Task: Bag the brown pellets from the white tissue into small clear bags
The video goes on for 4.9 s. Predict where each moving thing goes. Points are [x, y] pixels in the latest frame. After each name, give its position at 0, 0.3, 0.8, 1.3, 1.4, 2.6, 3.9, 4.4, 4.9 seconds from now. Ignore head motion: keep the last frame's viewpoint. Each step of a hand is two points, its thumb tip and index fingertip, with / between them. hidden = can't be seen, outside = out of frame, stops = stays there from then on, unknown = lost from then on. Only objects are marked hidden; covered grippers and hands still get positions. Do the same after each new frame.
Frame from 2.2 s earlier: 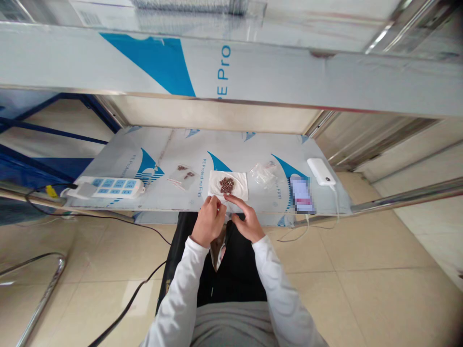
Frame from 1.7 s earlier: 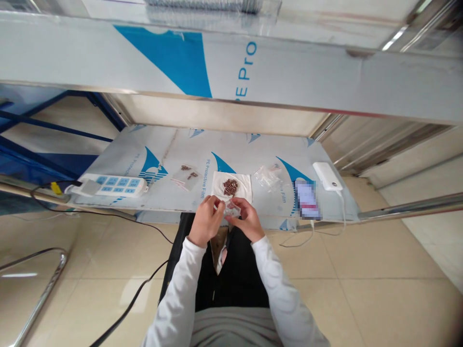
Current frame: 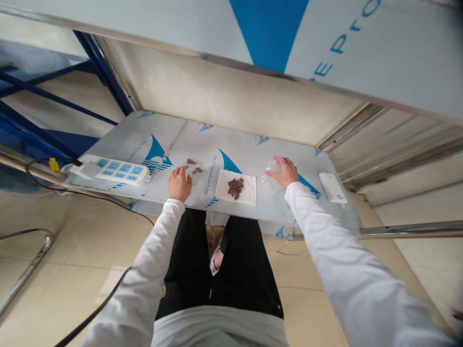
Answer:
small clear zip bag: [190, 163] [190, 163] [190, 163] [184, 171] [216, 197] [228, 223] [239, 201] [241, 179] [262, 170]
small clear zip bag: [196, 173] [196, 173] [196, 173] [196, 173] [196, 173] [196, 173] [196, 173] [196, 173] [184, 176]
left hand: [188, 177]/[188, 167] [186, 178]/[190, 174] [182, 180]/[187, 176] [189, 174]/[186, 170] [209, 192]/[209, 189] [224, 222]/[222, 228] [223, 200]/[217, 206] [186, 189]/[191, 179] [186, 184]/[187, 184]
right hand: [264, 171]/[270, 159] [269, 177]/[283, 168] [277, 202]/[280, 192] [242, 207]/[238, 198] [229, 206]/[226, 197] [241, 225]/[237, 223] [235, 208]/[239, 193] [243, 189]/[241, 179] [255, 176]/[260, 163]

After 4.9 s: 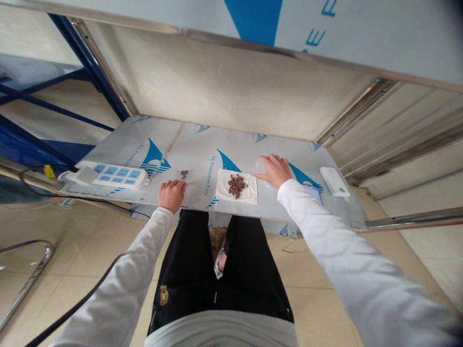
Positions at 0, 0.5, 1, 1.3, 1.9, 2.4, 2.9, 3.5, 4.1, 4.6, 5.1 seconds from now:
small clear zip bag: [182, 177] [219, 201] [242, 213] [238, 211] [236, 220] [232, 220] [233, 217] [238, 212] [240, 180] [234, 176] [239, 176]
left hand: [185, 185]/[186, 185] [215, 196]/[212, 195] [238, 205]/[236, 205] [231, 203]/[230, 204] [235, 215]/[234, 215] [230, 213]/[229, 213] [224, 216]/[224, 219] [231, 210]/[229, 211] [216, 213]/[215, 217] [206, 220]/[205, 224] [208, 222]/[206, 227]
right hand: [255, 174]/[259, 160] [269, 188]/[266, 183] [238, 211]/[232, 210] [239, 209]/[234, 204] [235, 218]/[229, 219] [231, 217]/[229, 215] [236, 218]/[233, 219] [226, 234]/[232, 198] [239, 187]/[240, 178] [241, 180]/[237, 177] [243, 183]/[240, 175]

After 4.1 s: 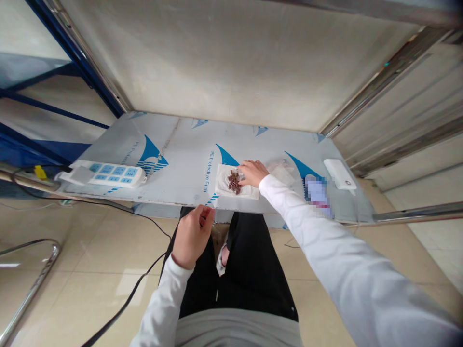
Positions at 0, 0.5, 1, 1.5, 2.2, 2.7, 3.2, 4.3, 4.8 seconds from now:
small clear zip bag: [239, 175] [235, 171] [240, 171] [235, 196] [227, 217] [227, 217] [226, 216] hidden hidden
bunch of empty clear bags: [282, 172] [282, 172] [282, 172] [282, 172] [282, 172] [277, 172] [290, 169] [181, 181] [173, 174]
left hand: [214, 211]/[214, 215] [204, 217]/[204, 222] [207, 220]/[205, 224] [213, 188]/[219, 182] [242, 220]/[244, 225] [233, 224]/[233, 230] [229, 223]/[229, 228] [190, 181]/[189, 182] [174, 169]/[172, 162]
right hand: [239, 183]/[240, 173] [241, 175]/[238, 172] [243, 178]/[240, 170] [244, 186]/[234, 178] [276, 169]/[274, 170] [275, 173]/[283, 167] [287, 164]/[293, 165] [184, 169]/[190, 167] [211, 186]/[217, 180]

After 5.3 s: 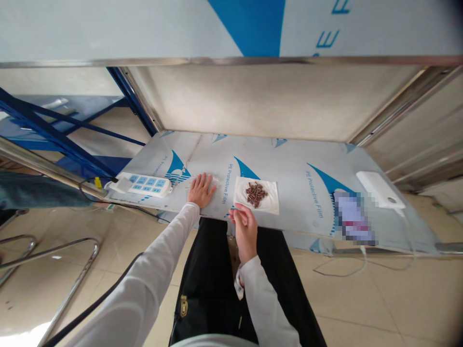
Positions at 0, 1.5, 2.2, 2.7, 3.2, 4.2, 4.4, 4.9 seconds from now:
small clear zip bag: hidden hidden [253, 205] [254, 211] [267, 221] [257, 226] [258, 225] [256, 231]
left hand: [214, 188]/[210, 176] [198, 157]/[194, 152] [250, 211]/[251, 204] [250, 208]/[249, 210] [279, 255]/[272, 200] [256, 231]/[253, 220] [257, 233]/[253, 220] [262, 236]/[260, 219]
right hand: [235, 209]/[235, 206] [231, 211]/[230, 209] [257, 196]/[253, 197] [261, 207]/[251, 206] [270, 219]/[261, 219] [258, 230]/[263, 234] [265, 224]/[260, 225] [256, 232]/[255, 232]

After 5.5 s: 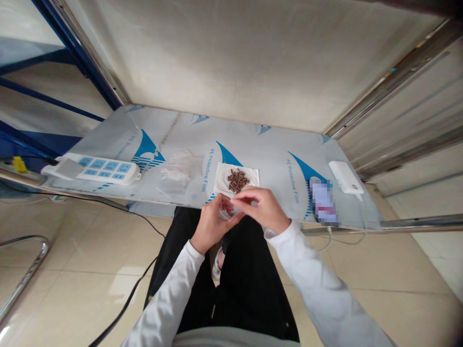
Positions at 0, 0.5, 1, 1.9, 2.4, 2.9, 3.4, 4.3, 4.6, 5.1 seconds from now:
small clear zip bag: [228, 209] [224, 199] [231, 191] [239, 198] [240, 198] [243, 194] [235, 190] [230, 186] [236, 185] [239, 187]
left hand: [238, 214]/[231, 208] [234, 202]/[227, 195] [241, 191]/[234, 184] [252, 198]/[243, 191] [253, 199]/[245, 190] [259, 206]/[245, 176] [232, 178]/[233, 182] [223, 181]/[226, 181] [230, 183]/[233, 181] [235, 186]/[237, 180]
right hand: [236, 199]/[233, 201] [241, 180]/[236, 181] [236, 184]/[231, 179] [239, 198]/[234, 202] [244, 195]/[234, 202] [251, 188]/[251, 190] [259, 173]/[257, 168] [253, 175]/[251, 180] [247, 174]/[245, 177] [243, 187]/[244, 185]

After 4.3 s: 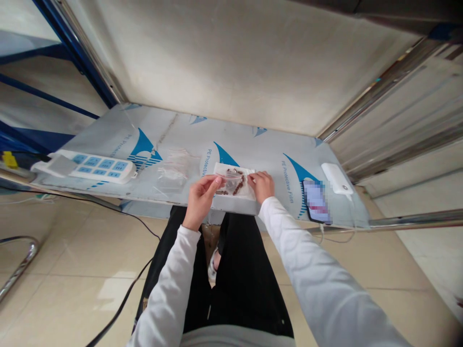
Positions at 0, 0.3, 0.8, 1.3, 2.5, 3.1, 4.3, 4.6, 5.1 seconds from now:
small clear zip bag: [228, 184] [234, 183] [237, 188] [233, 195] [243, 206] [247, 213] [272, 184] [269, 183] [269, 183]
left hand: [222, 179]/[224, 180] [228, 181]/[231, 180] [233, 184]/[235, 179] [231, 182]/[231, 182] [245, 194]/[243, 192] [243, 194]/[244, 201] [169, 181]/[157, 176] [168, 182]/[163, 180] [167, 179]/[162, 178]
right hand: [250, 175]/[248, 180] [245, 173]/[243, 176] [242, 185]/[242, 183] [241, 182]/[242, 183] [246, 193]/[245, 193] [250, 195]/[249, 198] [276, 174]/[283, 171] [265, 181]/[271, 170] [230, 193]/[228, 186]

